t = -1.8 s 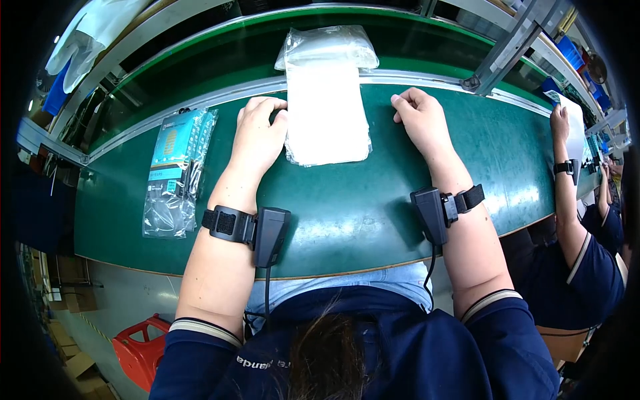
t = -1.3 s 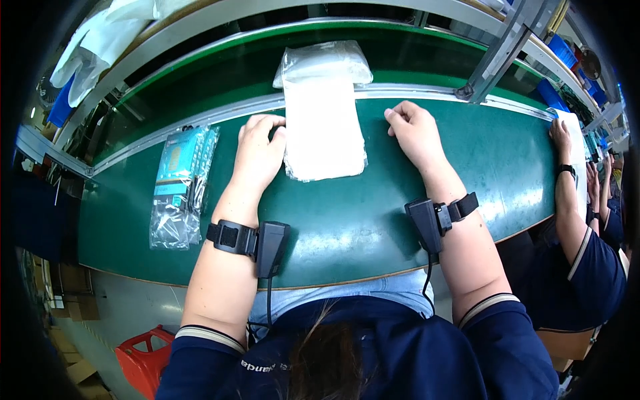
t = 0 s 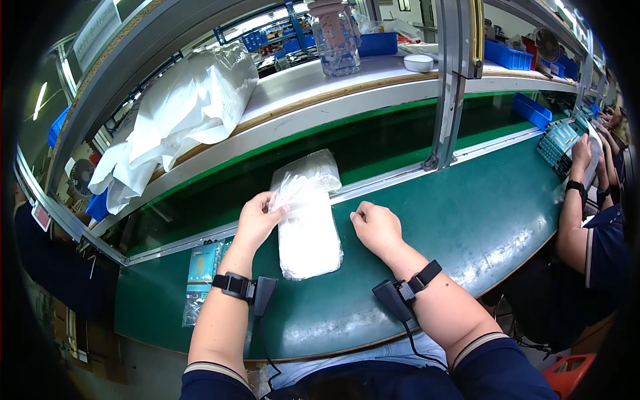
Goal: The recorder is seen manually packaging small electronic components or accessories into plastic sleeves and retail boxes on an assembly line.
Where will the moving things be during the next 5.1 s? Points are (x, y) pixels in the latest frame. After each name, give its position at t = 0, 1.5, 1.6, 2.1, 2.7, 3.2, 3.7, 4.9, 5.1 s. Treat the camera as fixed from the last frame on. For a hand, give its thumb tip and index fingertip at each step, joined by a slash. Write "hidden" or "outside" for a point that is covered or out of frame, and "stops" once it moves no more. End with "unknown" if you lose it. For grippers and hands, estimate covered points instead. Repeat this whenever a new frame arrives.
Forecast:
clear plastic sleeve: (296, 195) (305, 224) (306, 232) (308, 240) stops
left hand: (288, 210)/(281, 199) (295, 214)/(292, 210) (293, 227)/(289, 223) (295, 251)/(292, 248) (286, 250)/(282, 233) (300, 258)/(302, 242) (292, 251)/(295, 245) (288, 257)/(294, 233) (289, 255)/(293, 234)
right hand: (355, 213)/(361, 219) (354, 215)/(360, 220) (355, 215)/(361, 221) (355, 215)/(362, 219) (340, 221)/(342, 224) (332, 237)/(326, 209) (325, 254)/(323, 243) (326, 242)/(316, 227) (333, 265)/(318, 241)

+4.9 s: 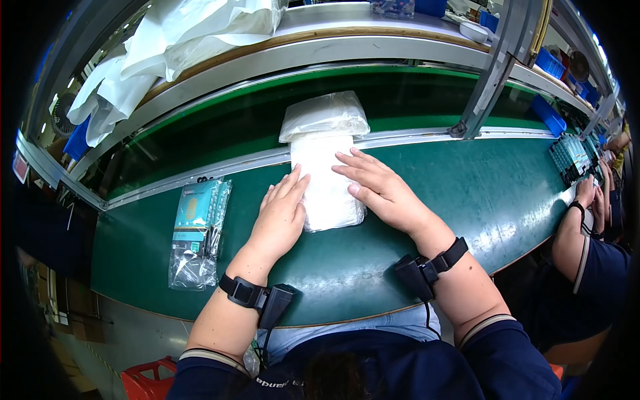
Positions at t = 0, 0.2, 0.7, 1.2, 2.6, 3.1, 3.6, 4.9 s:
left hand: (297, 204)/(307, 177) (299, 202)/(306, 178) (316, 208)/(312, 179) (313, 201)/(313, 179) (315, 208)/(316, 179) (320, 202)/(322, 174) (334, 213)/(326, 180) unknown
right hand: (351, 191)/(339, 173) (350, 218)/(336, 189) (347, 218)/(337, 190) (346, 209)/(341, 185) (354, 183)/(353, 162) (363, 174)/(362, 157) (346, 132)/(343, 99) (351, 112)/(349, 100)

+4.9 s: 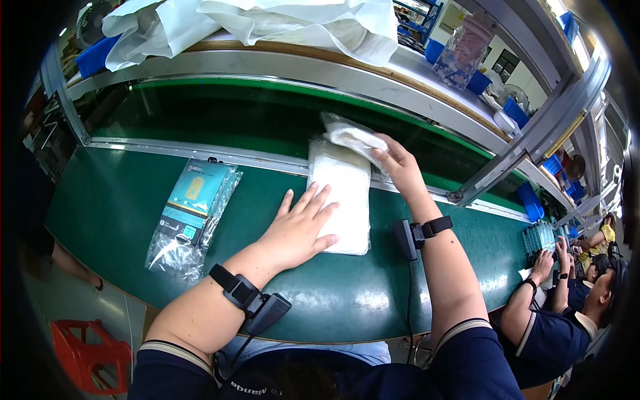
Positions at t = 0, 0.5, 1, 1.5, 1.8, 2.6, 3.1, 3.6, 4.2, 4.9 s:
folded bundle of clear plastic bags: (354, 138) (341, 145) (348, 141) stops
teal retail box: hidden hidden hidden hidden (518, 252) (513, 246) (489, 238) (475, 252) (386, 264) (376, 273)
teal retail box: hidden hidden hidden (490, 246) (490, 246) (490, 246) (459, 249) (436, 271) stops
teal retail box: hidden hidden hidden hidden (502, 236) (502, 236) (474, 225) (461, 247) stops
right hand: (376, 150)/(376, 137) (389, 136)/(380, 135) (368, 163)/(354, 140) (369, 171)/(359, 143) (428, 191)/(440, 161) (495, 244)/(516, 243) (473, 246)/(493, 234) (467, 236)/(451, 226) (380, 241)/(353, 218) (376, 251)/(348, 228)

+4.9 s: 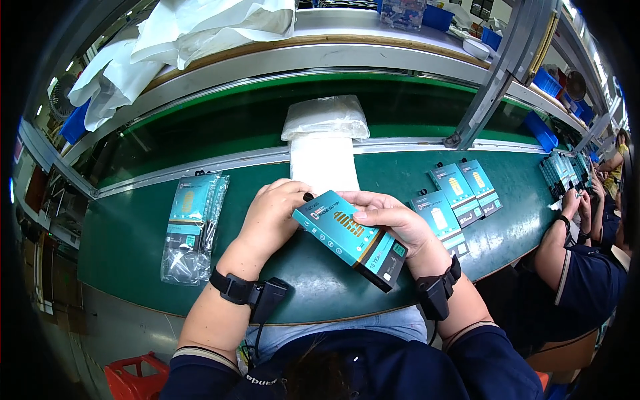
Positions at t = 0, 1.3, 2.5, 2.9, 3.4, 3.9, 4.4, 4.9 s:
clear plastic sleeve: (324, 170) (324, 170) (320, 165) (325, 173) (330, 173) (320, 153) (356, 139) (384, 212)
teal retail box: (350, 238) (346, 233) (346, 215) (350, 211) (348, 212) (342, 208) (364, 146) (389, 216)
left hand: (303, 212)/(313, 201) (317, 195)/(314, 186) (303, 195)/(308, 183) (312, 201)/(316, 191) (314, 204)/(317, 197) (309, 183)/(313, 176) (320, 205)/(331, 185) (327, 217)/(349, 197)
right hand: (359, 216)/(332, 200) (348, 203)/(321, 187) (348, 196)/(343, 181) (351, 191)/(358, 188) (350, 191)/(350, 178) (336, 194)/(339, 190) (334, 220)/(362, 145) (319, 284)/(293, 266)

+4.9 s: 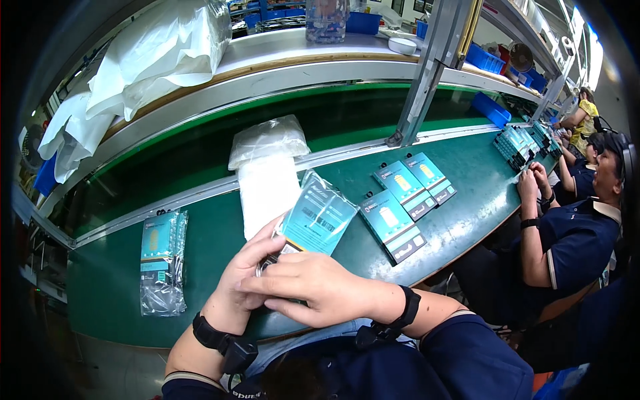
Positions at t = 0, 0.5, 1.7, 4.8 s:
clear plastic sleeve: (310, 222) (259, 292) (146, 256) (146, 256)
teal retail box: (312, 225) (265, 286) (147, 250) (147, 250)
left hand: (273, 235)/(295, 213) (238, 301)/(252, 270) (396, 364)/(379, 394) unknown
right hand: (276, 297)/(248, 283) (316, 267)/(310, 261) (365, 240)/(371, 207) unknown

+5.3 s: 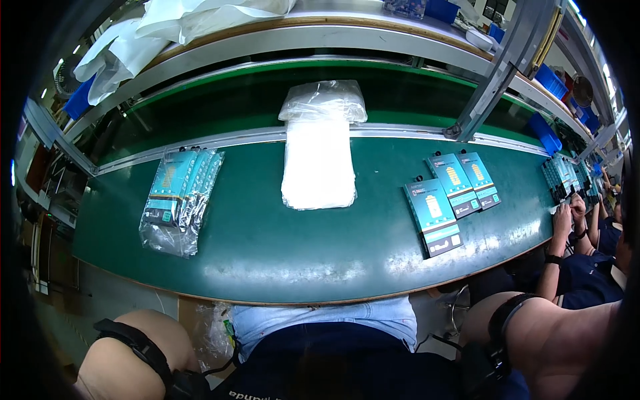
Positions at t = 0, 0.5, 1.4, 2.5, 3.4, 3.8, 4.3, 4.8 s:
teal retail box: (432, 216) (432, 216) hidden (376, 205) (335, 205) (310, 207) (309, 224) (308, 240)
clear plastic sleeve: hidden hidden (314, 113) (312, 167) (317, 160) (290, 166) (403, 222) (309, 238)

